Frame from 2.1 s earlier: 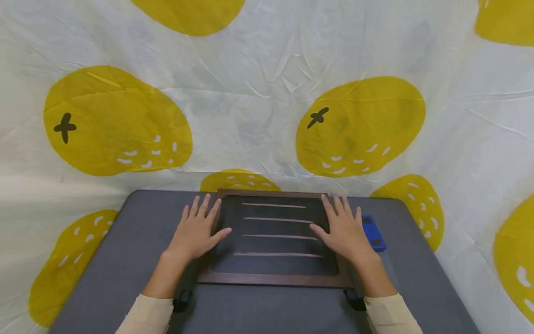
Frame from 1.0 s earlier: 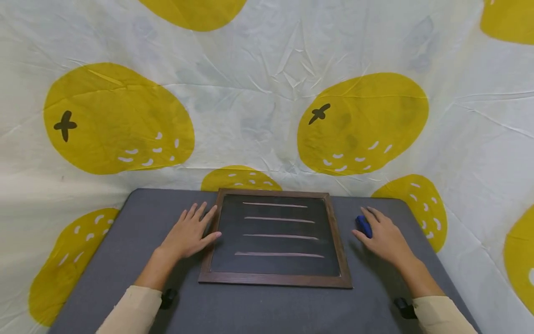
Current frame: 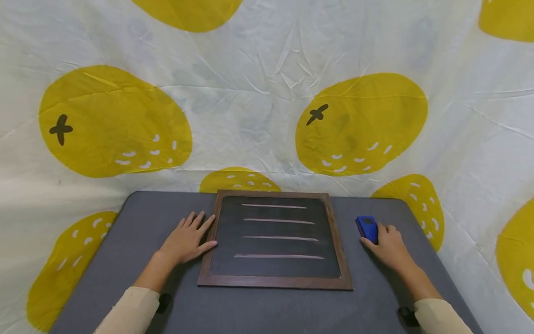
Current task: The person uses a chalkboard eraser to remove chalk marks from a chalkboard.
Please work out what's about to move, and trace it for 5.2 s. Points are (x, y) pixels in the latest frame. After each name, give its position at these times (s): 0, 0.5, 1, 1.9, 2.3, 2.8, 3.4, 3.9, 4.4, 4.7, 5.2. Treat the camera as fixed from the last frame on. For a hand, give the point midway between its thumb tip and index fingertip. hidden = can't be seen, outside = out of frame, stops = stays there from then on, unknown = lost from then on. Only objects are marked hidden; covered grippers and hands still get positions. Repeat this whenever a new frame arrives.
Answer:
blue chalkboard eraser: (370, 232) (370, 231) (371, 231) (360, 216) (344, 208) (334, 204) (324, 201) (314, 203) (305, 202) (297, 202) (278, 202)
right hand: (377, 233) (377, 233) (378, 233) (367, 217) (353, 209) (342, 203) (332, 200) (321, 203) (311, 203) (304, 202) (284, 203)

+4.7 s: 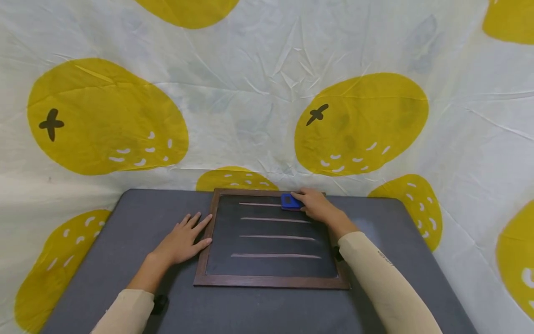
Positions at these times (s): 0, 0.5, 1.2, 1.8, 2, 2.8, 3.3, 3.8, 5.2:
blue chalkboard eraser: (295, 201) (276, 201) (243, 203) (230, 202) (230, 202) (268, 205) (298, 207) (305, 207) (265, 206)
right hand: (301, 201) (282, 202) (247, 203) (235, 202) (236, 203) (276, 204) (305, 206) (312, 206) (270, 206)

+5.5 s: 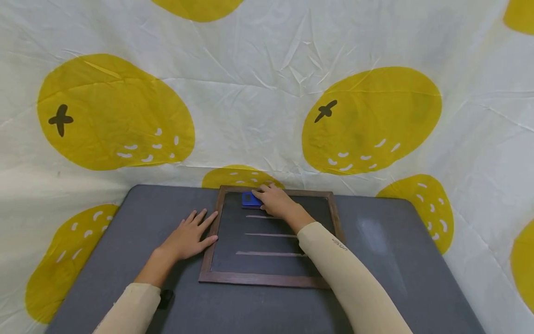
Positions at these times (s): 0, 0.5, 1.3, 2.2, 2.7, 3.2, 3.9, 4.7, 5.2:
blue chalkboard eraser: (255, 200) (237, 197) (237, 203) (262, 203) (283, 201) (305, 203) (311, 202) (313, 218) (313, 223)
right hand: (260, 200) (242, 198) (241, 203) (268, 202) (290, 202) (312, 202) (319, 202) (320, 219) (320, 223)

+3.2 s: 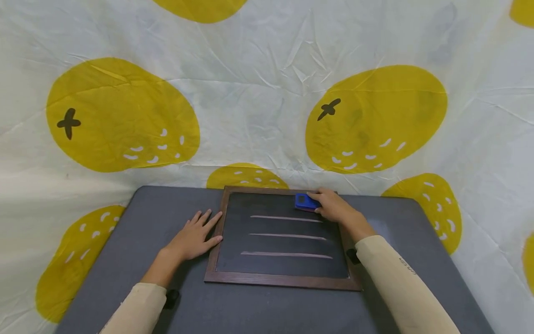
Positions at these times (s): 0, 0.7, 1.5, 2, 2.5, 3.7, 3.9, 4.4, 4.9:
blue chalkboard eraser: (309, 202) (316, 202) (317, 218) (318, 222) (309, 221) (252, 214) (244, 214) (240, 215) (257, 215)
right hand: (316, 201) (323, 201) (324, 218) (324, 223) (315, 221) (257, 214) (248, 214) (245, 214) (263, 215)

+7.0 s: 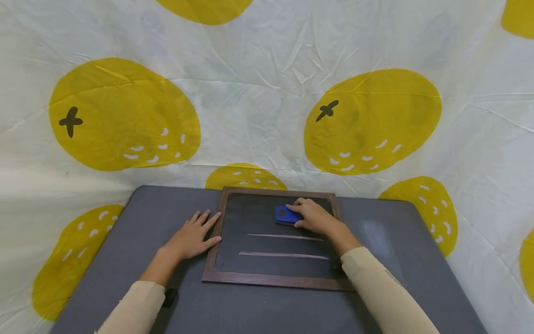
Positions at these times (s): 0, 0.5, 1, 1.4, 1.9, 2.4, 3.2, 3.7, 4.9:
blue chalkboard eraser: (290, 216) (261, 210) (241, 203) (239, 203) (237, 213) (239, 218) (273, 218) (299, 220) (316, 236)
right hand: (295, 216) (265, 211) (245, 203) (242, 203) (241, 213) (244, 218) (279, 219) (306, 221) (323, 236)

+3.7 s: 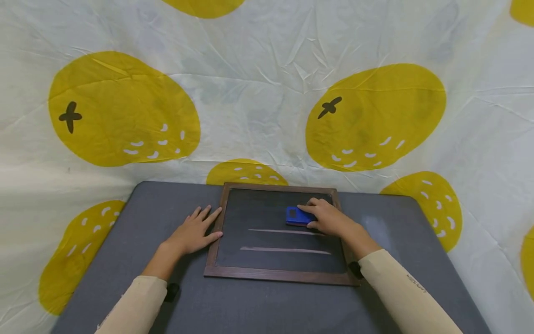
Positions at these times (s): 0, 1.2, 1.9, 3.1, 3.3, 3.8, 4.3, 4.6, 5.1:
blue chalkboard eraser: (300, 216) (317, 232) (307, 229) (246, 222) (237, 218) (236, 220) (238, 222) (252, 221) (284, 222)
right hand: (307, 217) (323, 232) (312, 230) (250, 223) (243, 219) (241, 220) (244, 222) (258, 222) (291, 223)

